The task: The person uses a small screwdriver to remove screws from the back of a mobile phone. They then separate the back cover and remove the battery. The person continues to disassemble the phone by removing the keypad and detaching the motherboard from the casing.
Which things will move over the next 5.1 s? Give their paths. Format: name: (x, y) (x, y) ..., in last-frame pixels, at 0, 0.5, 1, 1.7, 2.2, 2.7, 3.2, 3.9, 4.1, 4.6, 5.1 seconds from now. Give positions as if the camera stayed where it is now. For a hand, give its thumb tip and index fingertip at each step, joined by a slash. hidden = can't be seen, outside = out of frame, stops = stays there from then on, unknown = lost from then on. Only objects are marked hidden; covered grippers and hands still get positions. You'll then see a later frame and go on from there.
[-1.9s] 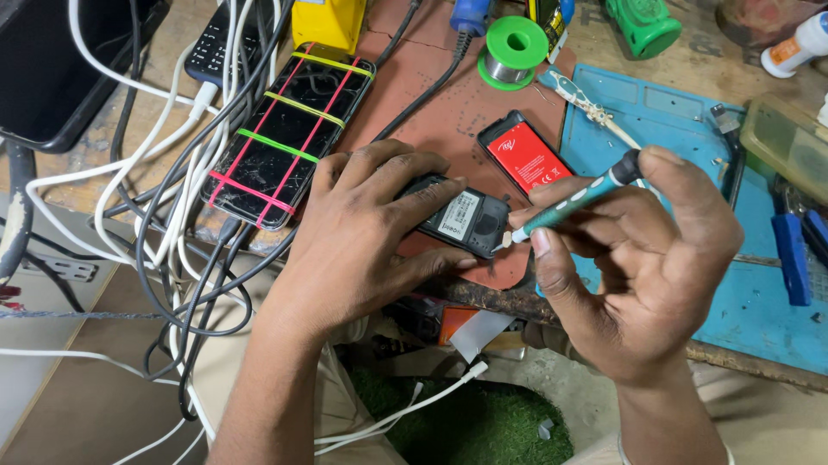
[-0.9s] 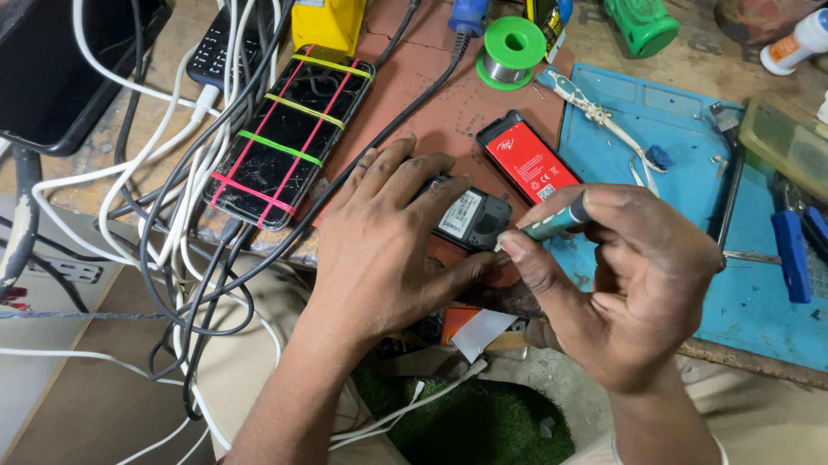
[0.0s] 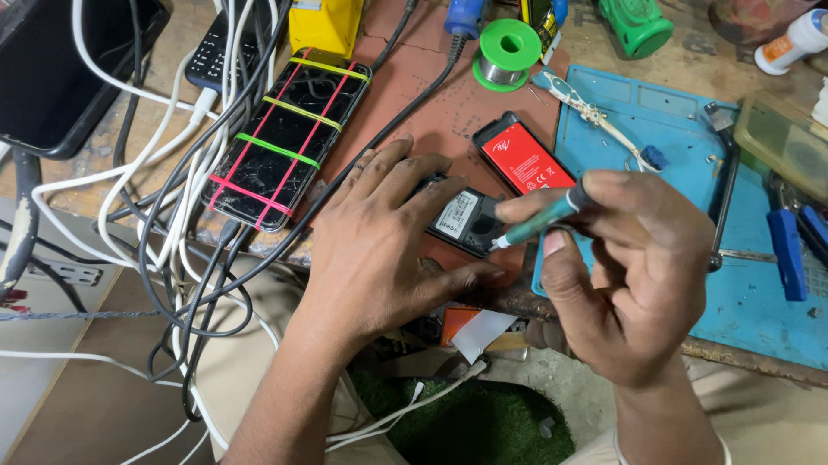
green precision screwdriver: (543, 218) (549, 210) (546, 213) (603, 191) (776, 160) (727, 167) (686, 198) stops
black feature phone body: (448, 212) (451, 211) (452, 212) (455, 215) (413, 192) (435, 214) (397, 176) (418, 189) stops
phone front cover with keypad: hidden hidden hidden hidden hidden hidden (396, 179) (412, 186) stops
left hand: (481, 275)/(459, 181) (484, 272)/(458, 180) (487, 274)/(460, 179) (496, 266)/(476, 187) (551, 222)/(556, 206) (446, 265)/(451, 187) (396, 145)/(401, 128) (452, 182)/(422, 124) stops
right hand: (537, 238)/(606, 174) (531, 235)/(622, 159) (516, 250)/(619, 173) (565, 228)/(702, 168) (757, 170)/(771, 149) (706, 174)/(755, 181) (646, 207)/(657, 183) (467, 307)/(470, 243) (473, 306)/(469, 243) (481, 306)/(478, 249) (478, 307)/(475, 248)

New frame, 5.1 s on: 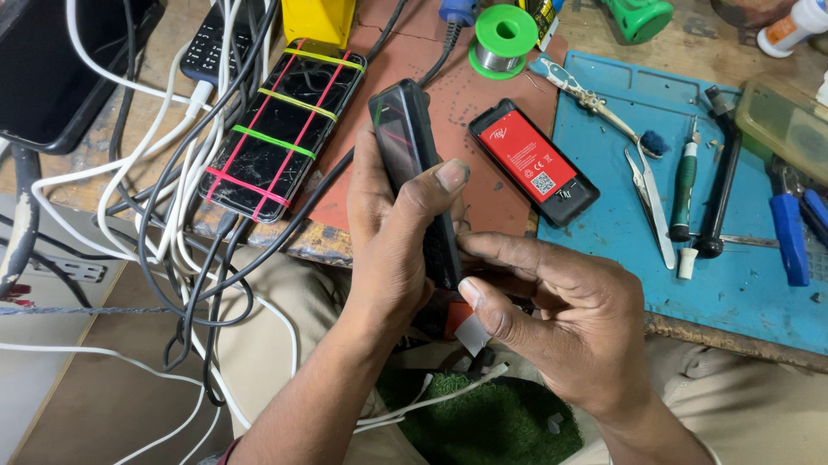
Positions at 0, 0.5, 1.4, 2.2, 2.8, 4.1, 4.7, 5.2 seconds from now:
black feature phone body: (415, 181) (431, 187) (474, 177) (481, 176) (486, 184) (410, 187) (424, 183) (393, 172)
phone front cover with keypad: (409, 178) (427, 184) (465, 179) (473, 177) (476, 183) hidden hidden hidden
left hand: (451, 173)/(419, 115) (474, 196)/(431, 121) (469, 284)/(457, 118) (484, 270)/(456, 119) (502, 275)/(455, 136) (363, 162)/(347, 114) (383, 167)/(370, 106) (373, 163)/(333, 95)
right hand: (477, 296)/(473, 238) (481, 288)/(487, 227) (486, 264)/(499, 204) (492, 253)/(501, 193) (477, 231)/(537, 147) (434, 283)/(443, 207) (440, 282)/(451, 202) (490, 234)/(503, 165)

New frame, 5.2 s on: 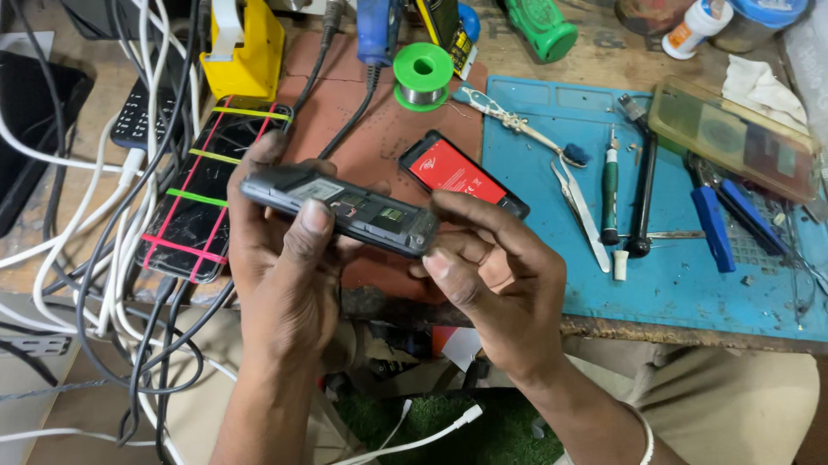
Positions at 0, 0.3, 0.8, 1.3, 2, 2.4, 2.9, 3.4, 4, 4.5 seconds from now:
black feature phone body: (342, 209) (400, 218) (406, 228) (408, 241) (377, 233) (349, 199) (341, 202) (383, 218) (410, 219) (342, 179)
phone front cover with keypad: hidden hidden hidden hidden hidden (357, 195) (340, 207) (403, 219) (424, 221) (339, 180)
left hand: (315, 206)/(272, 143) (391, 276)/(361, 184) (410, 288)/(387, 176) (412, 301)/(397, 195) (399, 251)/(286, 139) (339, 222)/(299, 136) (382, 240)/(277, 127) (418, 308)/(355, 135) (429, 305)/(400, 136) (383, 249)/(285, 100)
right hand: (440, 258)/(446, 189) (494, 263)/(484, 187) (493, 273)/(487, 215) (485, 287)/(484, 204) (460, 272)/(461, 210) (400, 272)/(399, 234) (403, 300)/(409, 245) (416, 264)/(431, 198) (426, 211)/(448, 110) (417, 266)/(423, 190)

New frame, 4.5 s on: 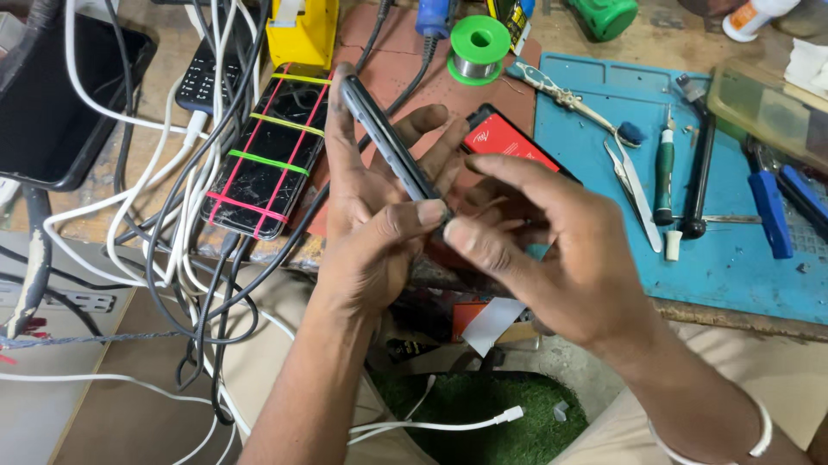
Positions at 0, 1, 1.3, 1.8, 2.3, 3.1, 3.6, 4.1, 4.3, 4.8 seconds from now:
black feature phone body: (393, 149) (402, 176) (398, 175) (413, 185) (411, 185) (404, 187) (403, 185) (418, 186) (418, 184) (425, 186)
phone front cover with keypad: (401, 145) (547, 118) (526, 142) stops
white keypad membrane sheet: hidden (406, 223) (405, 222) (427, 223) (423, 222) (419, 221) (423, 220) (435, 220) stops
left hand: (433, 217)/(339, 69) (369, 195)/(389, 76) (339, 165)/(377, 87) (378, 165)/(378, 85) (375, 166)/(380, 91) (369, 169)/(369, 95) (372, 165)/(359, 93) (385, 169)/(386, 99) (386, 160)/(386, 84) (388, 165)/(393, 91)
right hand: (465, 237)/(470, 165) (614, 129)/(591, 130) (578, 146)/(599, 122) (433, 268)/(449, 199) (438, 267)/(453, 190) (444, 266)/(456, 191) (436, 268)/(464, 201) (461, 245)/(485, 177) (452, 265)/(447, 241) (466, 253)/(475, 212)

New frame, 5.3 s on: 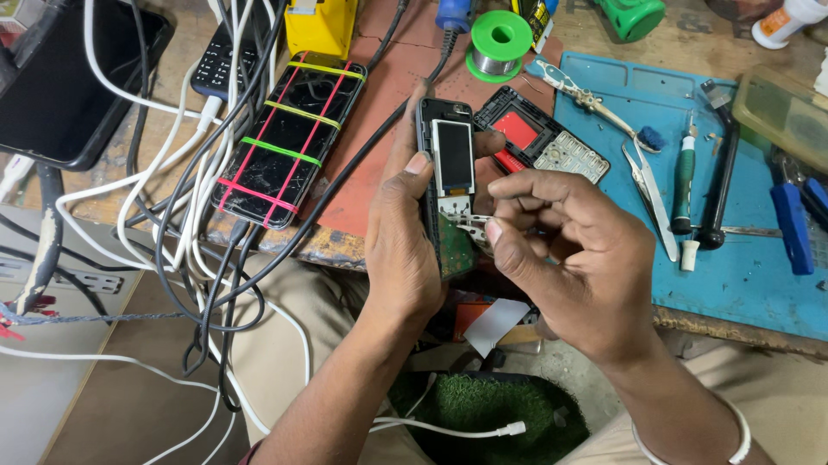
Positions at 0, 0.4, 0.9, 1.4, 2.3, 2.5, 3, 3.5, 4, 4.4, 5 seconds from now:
black feature phone body: (448, 189) (435, 183) (442, 186) (454, 191) (452, 191) (450, 190) (447, 188) (447, 188) (445, 187) (432, 183) (426, 181)
white keypad membrane sheet: (466, 220) (450, 211) (461, 211) (481, 217) (486, 214) (486, 213) (487, 212) (492, 212) (497, 207) (466, 218) (450, 211)
left hand: (411, 159)/(422, 82) (401, 161)/(408, 84) (407, 157)/(414, 80) (423, 167)/(432, 82) (418, 160)/(429, 82) (418, 158)/(427, 79) (415, 163)/(424, 78) (411, 164)/(420, 81) (409, 163)/(415, 81) (402, 163)/(391, 74) (394, 160)/(377, 75)
right hand: (493, 233)/(502, 183) (470, 251)/(483, 213) (484, 241)/(492, 222) (495, 234)/(508, 223) (502, 233)/(510, 218) (502, 231)/(510, 216) (502, 231)/(511, 222) (507, 229)/(512, 220) (519, 220)/(516, 211) (486, 255)/(507, 185) (466, 263)/(471, 228)

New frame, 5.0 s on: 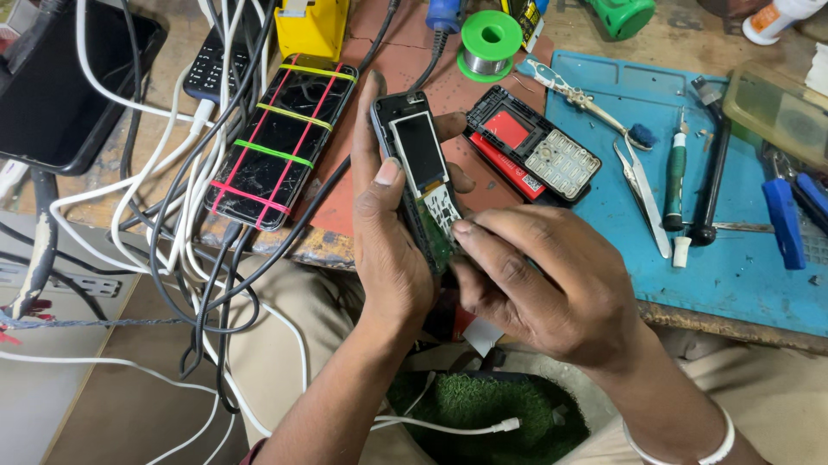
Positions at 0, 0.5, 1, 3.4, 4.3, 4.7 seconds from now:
black feature phone body: (419, 181) (419, 186) (428, 192) (412, 192) (432, 202) (427, 201)
white keypad membrane sheet: (444, 211) (453, 211) (466, 244) hidden hidden hidden
left hand: (387, 160)/(370, 76) (385, 180)/(359, 87) (407, 199)/(377, 102) (361, 173)/(356, 90) (395, 182)/(399, 91) (388, 180)/(394, 93)
right hand: (461, 262)/(464, 228) (491, 223)/(505, 173) (490, 230)/(493, 198) (774, 162)/(781, 150) (645, 206)/(677, 183) (754, 251)/(756, 213)

